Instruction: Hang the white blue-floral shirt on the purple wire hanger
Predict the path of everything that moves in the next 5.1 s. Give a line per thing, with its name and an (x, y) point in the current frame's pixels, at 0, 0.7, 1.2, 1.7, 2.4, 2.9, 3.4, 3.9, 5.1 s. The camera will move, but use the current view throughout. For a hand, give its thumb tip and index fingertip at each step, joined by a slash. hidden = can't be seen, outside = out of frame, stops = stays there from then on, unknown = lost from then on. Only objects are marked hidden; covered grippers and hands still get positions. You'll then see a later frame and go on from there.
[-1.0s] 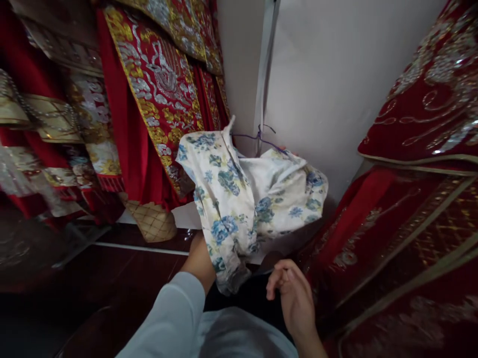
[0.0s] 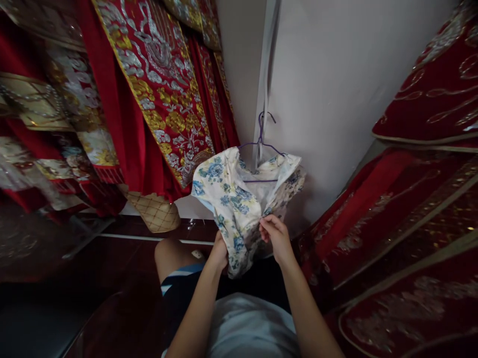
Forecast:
white blue-floral shirt: (243, 204) (250, 198) (250, 201) (251, 204) (243, 203) (255, 203) (257, 225) (265, 255) (251, 215)
purple wire hanger: (260, 161) (260, 161) (260, 161) (260, 161) (260, 161) (260, 161) (260, 161) (260, 161) (272, 156)
left hand: (237, 231)/(234, 227) (253, 231)/(254, 230) (251, 236)/(251, 238) (256, 160)/(256, 163) (193, 152)/(199, 156) unknown
right hand: (260, 219)/(263, 226) (255, 216)/(256, 221) (257, 160)/(258, 163) (259, 163)/(265, 171) (251, 193)/(257, 197) (262, 214)/(267, 221) (263, 205)/(246, 208) (268, 234)/(264, 234) (270, 182)/(276, 190)

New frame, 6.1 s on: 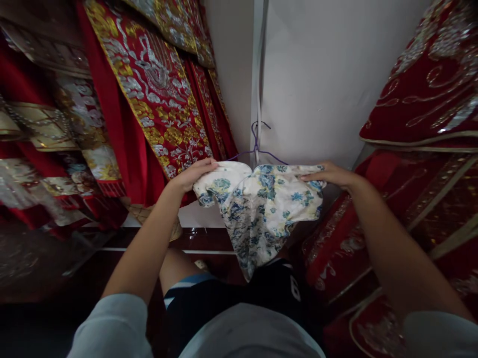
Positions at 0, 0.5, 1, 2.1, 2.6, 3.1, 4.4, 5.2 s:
right hand: (299, 179)/(298, 176) (290, 173)/(285, 175) (318, 186)/(300, 179) (260, 284)/(266, 236) (279, 256)/(270, 247) (269, 223)/(265, 223) (263, 164)/(264, 170) (264, 171)/(264, 179)

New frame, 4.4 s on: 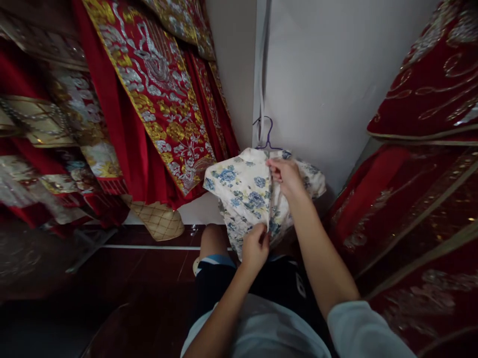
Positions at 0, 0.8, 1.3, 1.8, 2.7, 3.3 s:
white blue-floral shirt: (255, 199) (261, 206) (252, 204) (262, 228) (262, 242) (253, 218)
left hand: (267, 234)/(267, 241) (267, 156)/(269, 160) (202, 181)/(203, 190) (237, 207)/(239, 209) (246, 252)/(230, 253) (224, 200)/(216, 209)
right hand: (267, 160)/(268, 166) (268, 167)/(268, 175) (263, 204)/(263, 209) (280, 216)/(282, 222) (274, 210)/(273, 209) (281, 179)/(287, 188)

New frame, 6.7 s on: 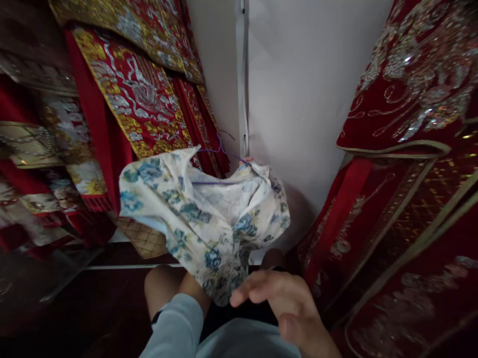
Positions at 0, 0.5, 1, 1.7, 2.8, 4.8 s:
white blue-floral shirt: hidden hidden (232, 219) (240, 214) (240, 218) (261, 257)
right hand: (280, 341)/(251, 300) (284, 279)/(273, 298) (254, 234)/(257, 240) (243, 240)/(242, 251) (239, 172)/(238, 182) (271, 232)/(265, 224)

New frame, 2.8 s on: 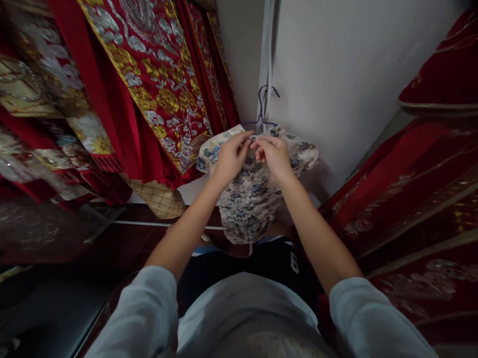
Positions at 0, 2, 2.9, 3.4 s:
white blue-floral shirt: (252, 186) (272, 226) (256, 197) (250, 200)
purple wire hanger: (261, 130) (261, 130) (266, 143) (266, 142)
left hand: (253, 143)/(254, 139) (255, 232)/(245, 230) (212, 165)/(214, 171) (202, 156)/(205, 142)
right hand: (255, 134)/(253, 146) (288, 203)/(281, 194) (284, 158)/(293, 165) (280, 159)/(288, 168)

